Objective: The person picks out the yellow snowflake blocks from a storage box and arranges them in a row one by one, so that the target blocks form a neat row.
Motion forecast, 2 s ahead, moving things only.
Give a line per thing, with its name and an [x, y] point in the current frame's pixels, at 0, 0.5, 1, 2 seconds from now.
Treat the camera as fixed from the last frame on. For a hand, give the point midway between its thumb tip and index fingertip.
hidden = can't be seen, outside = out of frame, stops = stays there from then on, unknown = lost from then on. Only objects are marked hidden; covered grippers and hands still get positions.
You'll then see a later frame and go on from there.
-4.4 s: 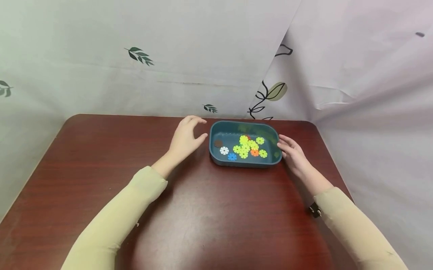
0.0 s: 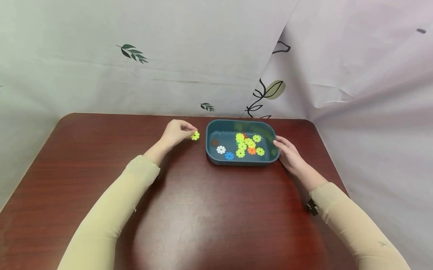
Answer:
left hand: [191, 132] [190, 139] [190, 140] [227, 128]

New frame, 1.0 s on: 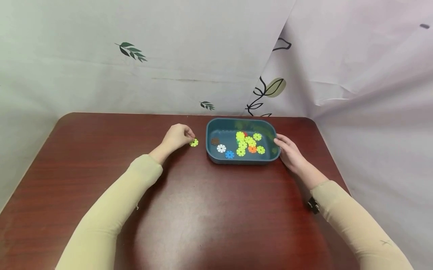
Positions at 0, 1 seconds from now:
left hand: [190, 139] [227, 126]

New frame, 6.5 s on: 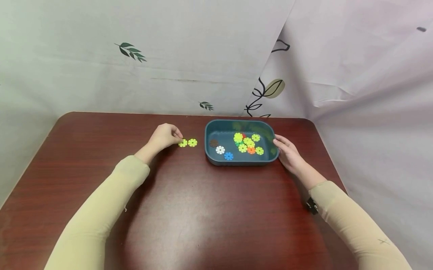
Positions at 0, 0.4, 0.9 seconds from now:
left hand: [177, 140] [178, 136] [202, 122]

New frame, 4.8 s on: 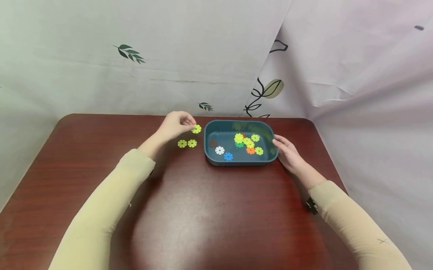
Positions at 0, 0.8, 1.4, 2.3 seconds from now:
yellow snowflake block: [196, 129] [171, 141] stops
left hand: [191, 125] [165, 139] [165, 142] [178, 127]

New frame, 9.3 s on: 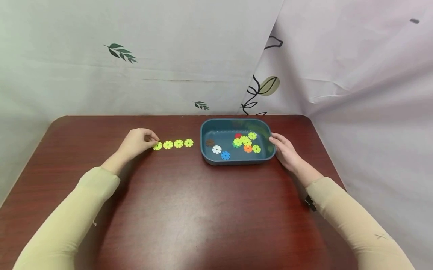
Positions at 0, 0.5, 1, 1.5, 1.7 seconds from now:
left hand: [152, 142] [152, 142] [157, 133] [178, 125] [189, 122]

